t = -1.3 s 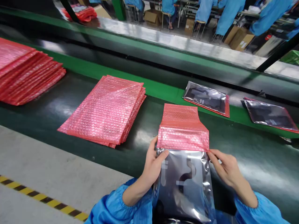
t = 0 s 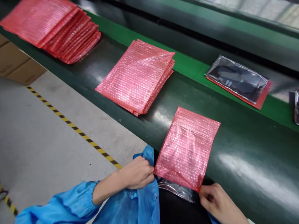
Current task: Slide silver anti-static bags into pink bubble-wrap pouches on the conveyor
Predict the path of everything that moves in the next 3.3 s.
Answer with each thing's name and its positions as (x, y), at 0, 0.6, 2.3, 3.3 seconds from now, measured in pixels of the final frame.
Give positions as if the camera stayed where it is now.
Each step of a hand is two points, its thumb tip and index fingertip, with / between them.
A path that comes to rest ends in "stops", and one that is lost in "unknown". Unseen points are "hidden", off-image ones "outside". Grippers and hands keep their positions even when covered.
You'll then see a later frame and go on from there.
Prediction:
pink bubble-wrap pouch: (188, 148) (240, 93) (131, 77) (131, 71)
silver anti-static bag: (178, 189) outside hidden hidden
pink bubble-wrap pouch: (263, 96) hidden hidden (242, 118)
silver anti-static bag: (237, 79) hidden hidden (210, 105)
left hand: (154, 174)/(146, 181) (190, 64)/(164, 92) (113, 92)/(113, 105) (194, 96)/(195, 96)
right hand: (201, 196)/(206, 207) outside unknown

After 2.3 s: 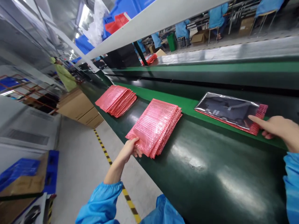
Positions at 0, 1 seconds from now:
left hand: (140, 137)/(139, 148) (208, 135)/(210, 135)

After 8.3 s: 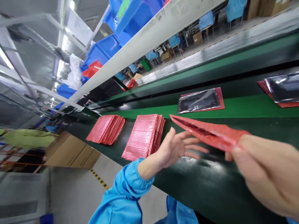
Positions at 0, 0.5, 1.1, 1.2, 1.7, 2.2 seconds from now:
pink bubble-wrap pouch: (177, 140) (172, 131) (138, 138) stops
pink bubble-wrap pouch: (219, 99) (219, 99) (205, 99) (203, 99) (197, 123) (193, 129)
silver anti-static bag: (199, 101) (199, 101) (188, 103) (186, 103) (182, 120) (184, 121)
left hand: (174, 123)/(198, 135) (153, 135)/(157, 133) (137, 156)/(138, 166) (150, 169)/(152, 181) (187, 127)/(193, 132) (185, 129)/(185, 134)

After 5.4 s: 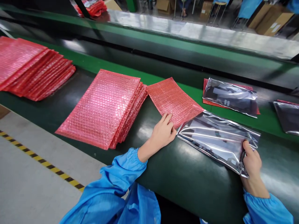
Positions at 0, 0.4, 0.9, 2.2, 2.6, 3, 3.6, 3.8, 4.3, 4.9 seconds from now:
pink bubble-wrap pouch: (174, 101) (176, 103) hidden (181, 143) (181, 149) (182, 150) (178, 162) (179, 168) (175, 164) (213, 108)
silver anti-static bag: (219, 141) (221, 136) hidden (172, 204) (173, 210) (174, 214) outside outside (177, 223) (251, 88)
left hand: (173, 128)/(174, 130) (178, 134)/(178, 137) (198, 150)/(194, 155) (153, 161)/(157, 158) (151, 177)/(151, 184) (151, 182)/(149, 187) (147, 199)/(141, 209) (145, 204)/(139, 214) (134, 195)/(124, 207) (160, 68)/(160, 103)
right hand: (240, 141)/(237, 146) (248, 141)/(244, 147) unknown

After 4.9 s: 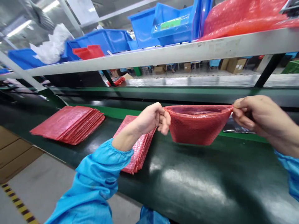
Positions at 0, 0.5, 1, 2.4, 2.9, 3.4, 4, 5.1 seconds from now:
pink bubble-wrap pouch: (197, 124) (174, 133) (126, 141) (127, 138) stops
pink bubble-wrap pouch: (175, 122) (175, 122) (166, 118) (183, 134) (185, 129) (184, 130) (182, 129) (179, 138)
silver anti-static bag: (236, 127) (236, 127) (183, 117) hidden (241, 179) (240, 191) (232, 169) (223, 161)
left hand: (166, 111)/(169, 124) (155, 133)/(158, 135) (114, 155)/(107, 154) (173, 132)/(166, 140) (188, 148)/(188, 151) (186, 143)/(190, 145) (179, 152)/(179, 151) (200, 172)/(203, 178)
right hand: (234, 108)/(241, 119) (166, 172)/(173, 177) (194, 120)/(200, 124) unknown

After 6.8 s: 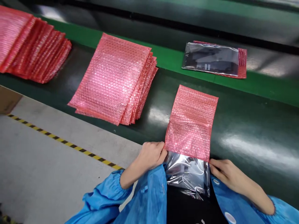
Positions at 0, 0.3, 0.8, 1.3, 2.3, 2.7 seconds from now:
pink bubble-wrap pouch: (192, 123) (190, 140) (234, 79) (216, 67) (163, 100) (161, 100)
silver anti-static bag: (188, 172) (188, 186) outside (252, 18) hidden hidden
pink bubble-wrap pouch: (242, 63) (242, 63) (242, 63) (242, 63) (242, 63) (210, 51)
silver anti-static bag: (211, 59) (211, 59) (211, 59) (211, 59) (211, 59) (180, 50)
left hand: (164, 149)/(162, 155) (161, 169)/(156, 177) (169, 53)/(154, 79) (166, 16)/(160, 54) (189, 121)/(199, 113) (184, 112)/(193, 106)
right hand: (207, 166)/(214, 175) (209, 188)/(222, 194) outside outside/(289, 80) (222, 65)/(221, 70) (197, 63)/(201, 67)

